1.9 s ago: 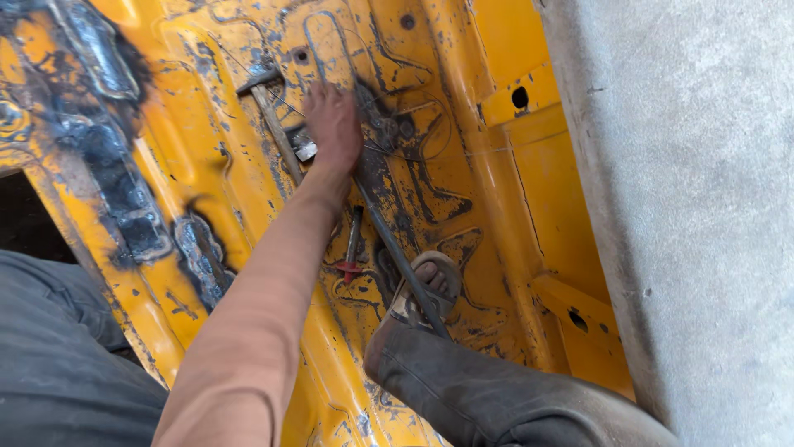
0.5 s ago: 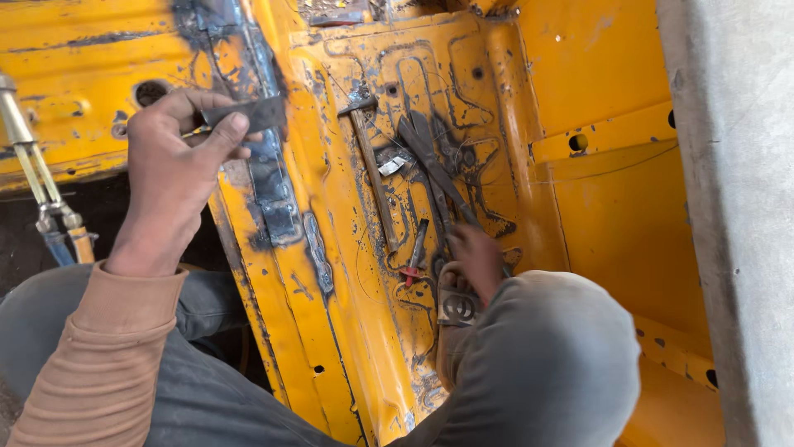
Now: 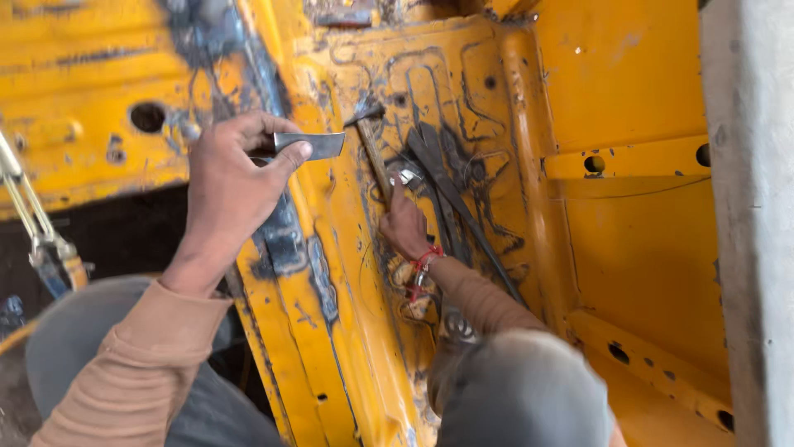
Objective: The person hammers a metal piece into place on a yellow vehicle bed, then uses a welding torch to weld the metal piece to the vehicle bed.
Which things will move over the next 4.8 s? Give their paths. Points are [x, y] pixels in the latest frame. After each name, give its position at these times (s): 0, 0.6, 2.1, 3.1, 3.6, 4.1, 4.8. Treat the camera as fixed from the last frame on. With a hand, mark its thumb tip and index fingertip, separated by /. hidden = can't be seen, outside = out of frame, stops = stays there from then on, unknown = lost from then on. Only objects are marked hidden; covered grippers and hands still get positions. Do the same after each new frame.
wooden-handled hammer: [376, 159] [579, 251] [523, 213] [517, 202] [505, 218] [515, 213] [529, 233]
small flat rectangular metal strip: [309, 145] [446, 182] [441, 192] [444, 191] [444, 192] [446, 193] [463, 199]
left hand: [298, 149]/[288, 136] [427, 192]/[424, 185] [433, 196]/[428, 198] [436, 195]/[429, 195] [437, 194]/[432, 194] [437, 194]/[432, 196] [455, 208]/[449, 207]
right hand: [385, 210]/[390, 168] [565, 287]/[570, 280] [516, 252]/[528, 231] [511, 248]/[521, 226] [510, 258]/[512, 236] [515, 253]/[519, 232] [519, 274]/[526, 254]

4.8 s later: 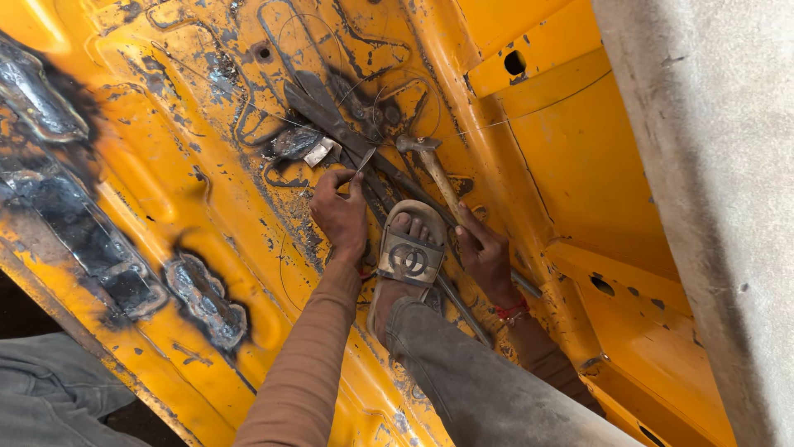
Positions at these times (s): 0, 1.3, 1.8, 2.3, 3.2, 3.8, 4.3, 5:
wooden-handled hammer: [440, 181] [451, 182] [446, 190] [427, 178] [420, 162] [409, 176] [435, 188] [437, 182]
small flat rectangular metal strip: [365, 161] [373, 171] [370, 176] [366, 163] [367, 163] [367, 165] [365, 162] [363, 153]
left hand: [359, 175]/[351, 176] [364, 185]/[367, 181] [363, 182]/[354, 174] [355, 168]/[339, 186] [356, 167]/[344, 187] [358, 164]/[348, 182] [359, 176]/[360, 177] [365, 168]/[363, 173]
right hand: [459, 228]/[461, 202] [464, 233]/[472, 207] [460, 236]/[466, 211] [453, 222]/[454, 197] [447, 204]/[444, 176] [444, 213]/[437, 189] [455, 229]/[456, 208] [455, 229]/[458, 206]

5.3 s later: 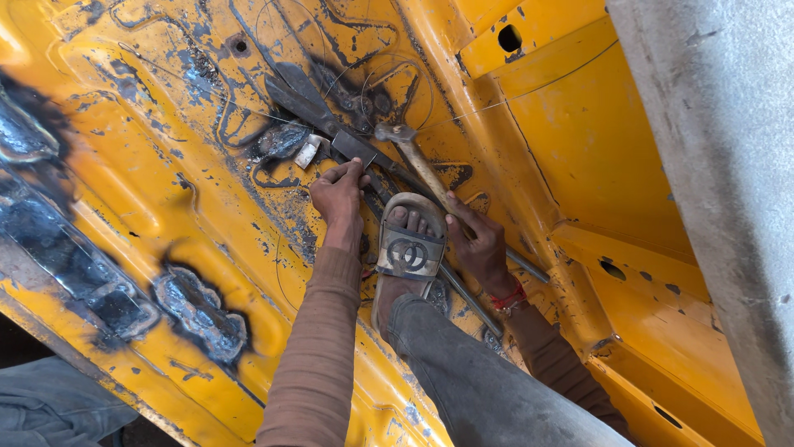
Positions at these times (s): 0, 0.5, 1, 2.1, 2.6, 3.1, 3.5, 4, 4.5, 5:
wooden-handled hammer: [426, 171] [407, 169] [403, 165] [416, 173] [415, 171] [408, 172] [405, 173] [422, 173] [430, 169] [437, 167]
small flat rectangular metal strip: [354, 148] [353, 148] [352, 150] [354, 144] [355, 144] [352, 144] [352, 144] [350, 147] [344, 164] [340, 173]
left hand: [357, 159]/[357, 163] [357, 159]/[356, 164] [358, 159]/[358, 164] [358, 158]/[354, 159] [351, 154]/[344, 158] [335, 170]/[327, 169] [342, 180]/[332, 175] [358, 158]/[345, 165] [357, 166]/[349, 170] [357, 183]/[338, 187]
right hand: [449, 217]/[450, 192] [439, 205]/[434, 181] [438, 202]/[429, 176] [446, 213]/[444, 189] [447, 213]/[444, 187] [443, 211]/[435, 184] [439, 215]/[431, 187] [449, 224]/[448, 199] [451, 226]/[453, 202] [452, 225]/[457, 200]

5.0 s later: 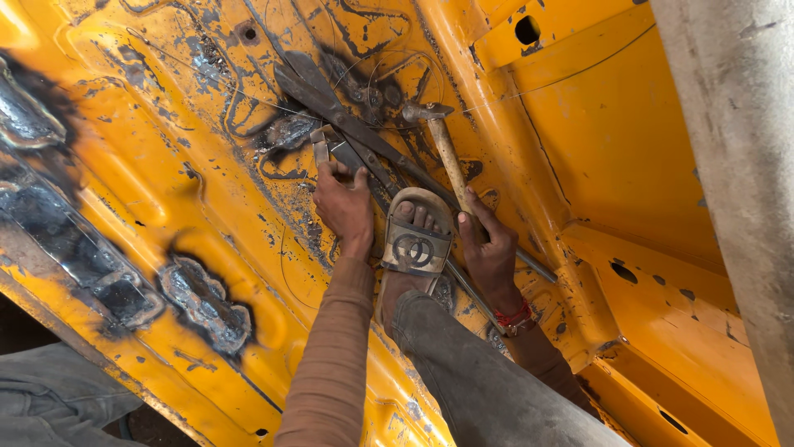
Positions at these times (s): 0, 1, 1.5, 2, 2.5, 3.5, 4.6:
wooden-handled hammer: [448, 155] [442, 157] [440, 157] [430, 159] [415, 158] [427, 153] [422, 171]
small flat rectangular metal strip: [347, 159] [348, 167] [353, 151] [363, 134] stops
left hand: [364, 170]/[345, 174] [346, 171]/[326, 161] [341, 158]/[332, 151] [353, 137]/[348, 142] [344, 136]/[342, 139] [344, 140]/[341, 144] [348, 132]/[343, 137]
right hand: [462, 216]/[467, 190] [458, 216]/[464, 190] [457, 216]/[462, 190] [451, 214]/[455, 188] [445, 203]/[444, 176] [454, 203]/[455, 178] [451, 217]/[448, 192]

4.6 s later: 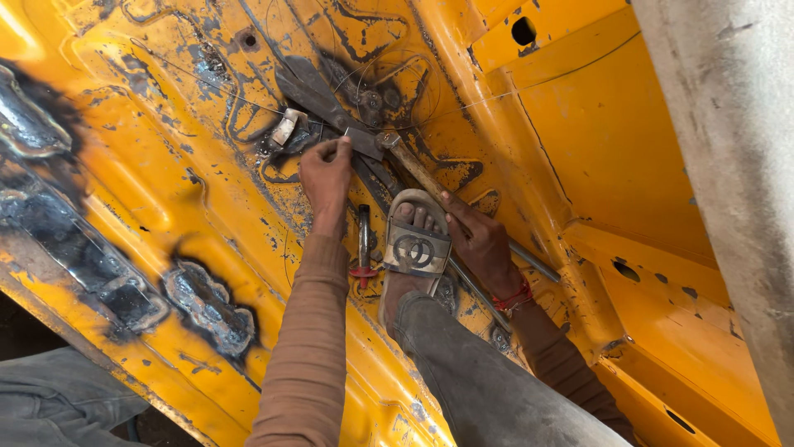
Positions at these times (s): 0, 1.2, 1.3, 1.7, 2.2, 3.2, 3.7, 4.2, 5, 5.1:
wooden-handled hammer: [419, 173] [457, 174] [456, 173] [450, 174] [448, 178] [414, 165] [408, 163] [425, 160] [424, 169] [410, 170]
small flat rectangular metal strip: [363, 143] [346, 174] [344, 176] [345, 188] [343, 181] [353, 151] [354, 149] [355, 142] stops
left hand: [345, 136]/[341, 141] [331, 170]/[352, 157] [325, 173]/[350, 157] [337, 180]/[350, 187] [332, 179]/[341, 179] [351, 159]/[343, 169] [352, 154]/[346, 162] [353, 155]/[357, 168] [353, 150]/[352, 154] [353, 151]/[353, 157]
right hand: [449, 216]/[446, 192] [472, 224]/[476, 202] [471, 225]/[475, 202] [468, 225]/[472, 203] [467, 224]/[469, 203] [441, 206]/[439, 182] [441, 198]/[436, 177] [451, 208]/[453, 183] [450, 210]/[449, 188] [445, 209]/[439, 186]

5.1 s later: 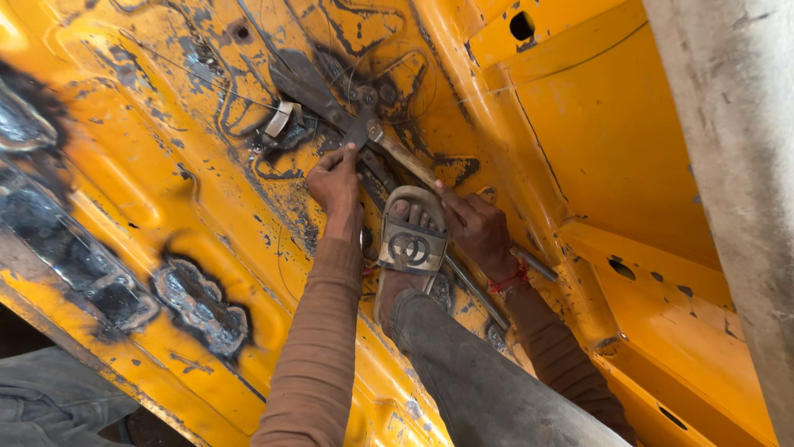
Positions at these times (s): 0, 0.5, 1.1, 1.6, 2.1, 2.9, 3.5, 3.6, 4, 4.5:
wooden-handled hammer: [409, 163] [416, 152] [415, 158] [451, 164] [451, 165] [426, 159] [416, 154] [405, 164] [405, 147] [418, 138]
left hand: [351, 143]/[351, 148] [350, 143]/[349, 151] [350, 142]/[348, 151] [354, 124]/[352, 100] [339, 136]/[345, 131] [345, 155]/[337, 158] [346, 149]/[319, 154] [348, 151]/[321, 156] stops
right hand: [444, 204]/[439, 180] [448, 201]/[446, 177] [450, 200]/[445, 175] [472, 208]/[474, 186] [473, 214]/[476, 191] [456, 211]/[456, 185] [448, 194]/[445, 171] [442, 198]/[434, 172] [437, 187]/[431, 161] [448, 188]/[446, 166]

